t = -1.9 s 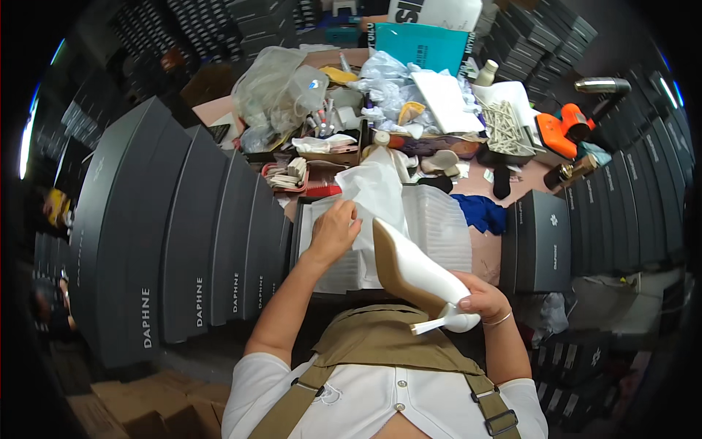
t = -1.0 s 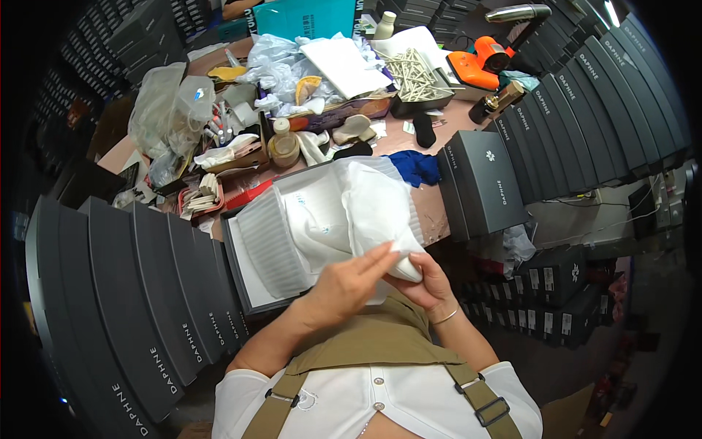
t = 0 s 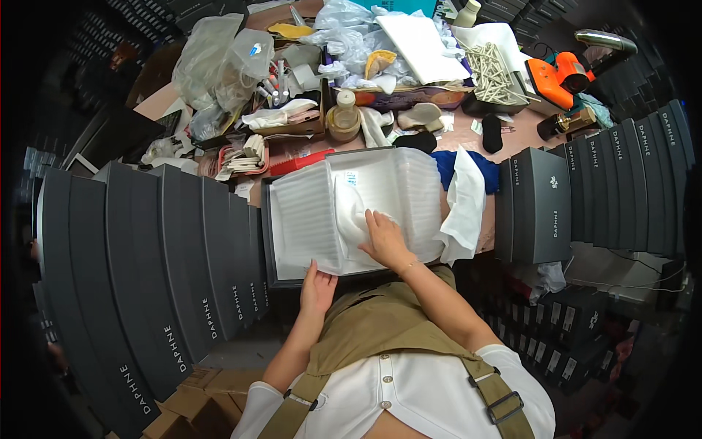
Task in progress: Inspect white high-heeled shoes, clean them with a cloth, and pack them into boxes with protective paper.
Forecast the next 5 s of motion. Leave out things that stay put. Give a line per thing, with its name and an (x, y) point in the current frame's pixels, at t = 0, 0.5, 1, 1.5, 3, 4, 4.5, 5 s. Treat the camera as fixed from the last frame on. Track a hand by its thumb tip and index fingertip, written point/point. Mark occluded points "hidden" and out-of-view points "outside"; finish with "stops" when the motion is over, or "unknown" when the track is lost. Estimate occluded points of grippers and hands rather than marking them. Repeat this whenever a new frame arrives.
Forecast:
shoe in white dust bag: (464, 206) (464, 206) (471, 205) (389, 227) (382, 209) (362, 216) (364, 215) (355, 239)
ribbed white foam sheet: (351, 214) (380, 206) (399, 205) (425, 201) stops
left hand: (316, 263)/(320, 259) (359, 271)/(355, 249) (376, 236)/(373, 198) (383, 243)/(395, 237) (360, 235)/(365, 219) (339, 226)/(319, 210) (358, 229)/(346, 225) (323, 194)/(339, 208)
right hand: (364, 240)/(370, 218) (373, 240)/(370, 220) (485, 208)/(487, 201) (380, 328)/(356, 307) (422, 261)/(405, 248) (410, 258)/(391, 252) (405, 263)/(387, 256) (404, 264)/(391, 256)

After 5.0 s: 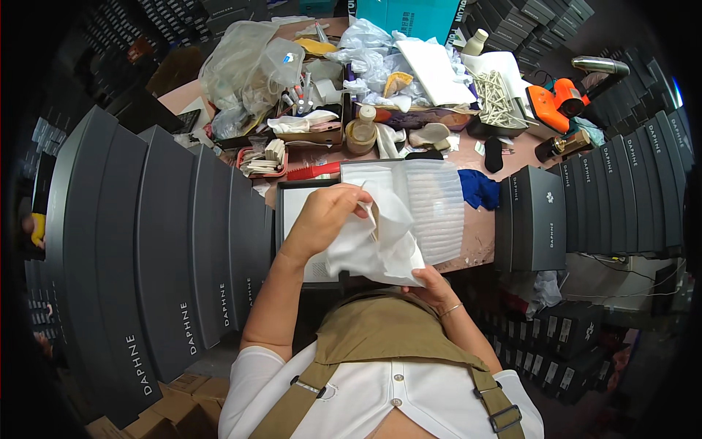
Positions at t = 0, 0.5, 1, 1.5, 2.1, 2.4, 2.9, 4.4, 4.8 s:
shoe in white dust bag: (376, 236) (385, 233) (390, 231) (377, 201) (375, 211) (375, 211) hidden hidden hidden
gray shoebox base: (380, 222) (380, 222) (380, 222) (380, 222) (380, 222) (380, 222) (376, 229) (546, 219) (546, 219)
gray Daphne shoebox lid: (306, 230) (306, 230) (306, 230) (306, 230) (308, 234) (319, 218) (374, 216) (570, 217) (570, 217)
ribbed white foam sheet: (431, 212) (431, 212) (431, 212) (431, 212) (375, 215) (380, 216) hidden hidden hidden
gray shoebox base: (121, 263) (121, 263) (121, 263) (121, 263) (121, 263) (121, 263) (121, 263) (204, 250) (402, 246)
gray Daphne shoebox lid: (71, 258) (71, 258) (71, 258) (71, 258) (71, 258) (71, 258) (71, 258) (297, 229) (401, 241)
left hand: (354, 189)/(365, 205) (350, 182)/(353, 171) (371, 192)/(358, 143) (380, 203)/(385, 211) (340, 269)/(332, 257) (319, 267)/(318, 257) (347, 235)/(340, 231) (295, 387)/(207, 325) (369, 248)/(372, 250)
right hand: (414, 268)/(400, 262) (416, 267)/(399, 268) (414, 268)/(411, 254) (380, 244)/(396, 221) (363, 252)/(365, 212) (365, 254)/(368, 221) (403, 212)/(406, 214) (364, 218)/(340, 167) (427, 232)/(423, 240)

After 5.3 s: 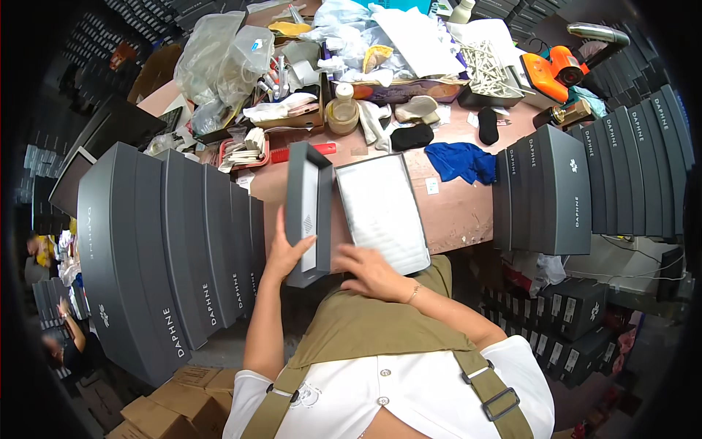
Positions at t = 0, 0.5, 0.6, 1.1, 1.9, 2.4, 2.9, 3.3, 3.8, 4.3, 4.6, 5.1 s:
ribbed white foam sheet: (383, 216) (398, 217) (395, 212) (329, 225) (321, 223) (321, 223) (378, 217) (419, 207) (385, 215) (385, 204) stops
shoe in white dust bag: hidden hidden hidden (386, 222) (389, 203) (470, 190) stops
white shoe dust bag: hidden hidden hidden hidden hidden hidden hidden (389, 211) (389, 217) (380, 203) (384, 212) (348, 229)
small white tags and packets: hidden hidden hidden (384, 180) (338, 234) (350, 239) (368, 235) (381, 232) (377, 229) (374, 216) stops
left hand: (301, 237)/(279, 208) (378, 257)/(373, 250) (401, 286)/(399, 281) (324, 229)/(320, 222) (332, 220)/(335, 208) (354, 232)/(351, 210) (369, 214)/(369, 214) (361, 234)/(345, 219) (347, 226)/(344, 203) (353, 220)/(339, 197) (347, 212)/(352, 205) (317, 200)/(340, 196)
right hand: (349, 278)/(344, 253) (431, 242)/(435, 240) (418, 243)/(422, 240) (382, 218)/(385, 172) (380, 241)/(385, 213) (461, 203)/(469, 176) (444, 199)/(439, 196) (450, 254)/(444, 255) (427, 204)/(413, 204) (386, 204)/(389, 178) (387, 197)/(390, 187) (377, 202)/(385, 205)

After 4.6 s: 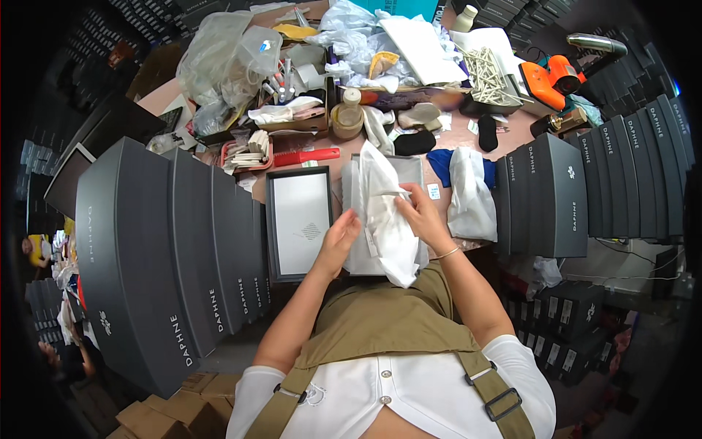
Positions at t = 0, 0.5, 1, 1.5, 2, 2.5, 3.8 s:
white shoe dust bag: (388, 217) (353, 234) (365, 212) (285, 175) (313, 200) stops
white high-heeled shoe: hidden hidden hidden (400, 198) (394, 212) (360, 215) (399, 222)
thin shoe support stick: hidden hidden hidden (397, 199) (390, 218) (366, 229) (476, 73)
left hand: (354, 217)/(358, 210) (324, 204)/(346, 200) (303, 217)/(325, 197) (222, 210)/(223, 195) (323, 192)/(323, 178) (338, 210)/(359, 198) (379, 205)/(406, 209)
right hand: (393, 203)/(396, 193) (386, 207)/(392, 210) (396, 245)/(386, 237) (426, 222)/(429, 214) (425, 220)/(429, 191) (373, 239)/(380, 228) (472, 93)/(474, 86)

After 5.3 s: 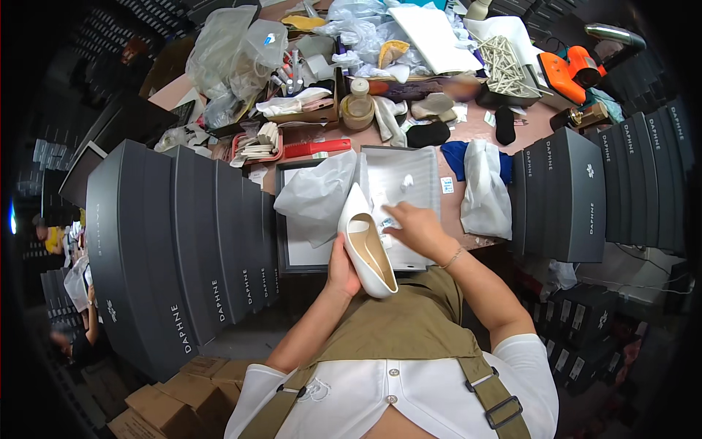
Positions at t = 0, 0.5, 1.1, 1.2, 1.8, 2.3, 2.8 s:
white high-heeled shoe: (365, 241) (363, 249) (373, 252) (372, 251) (371, 274) (376, 270) (383, 281)
white toe insert: (359, 225) (372, 206) (389, 179) stops
left hand: (343, 233)/(367, 227) (337, 238)/(362, 233) (349, 238)/(370, 233) (346, 234)/(367, 230) (346, 205)/(357, 210) (362, 203)/(374, 210) (368, 212)/(378, 216)
right hand: (386, 231)/(388, 218) (395, 236)/(394, 226) (353, 250)/(361, 235) (345, 237)/(352, 232) (348, 256)/(355, 253) (369, 241)/(375, 236) (373, 250)/(376, 244)

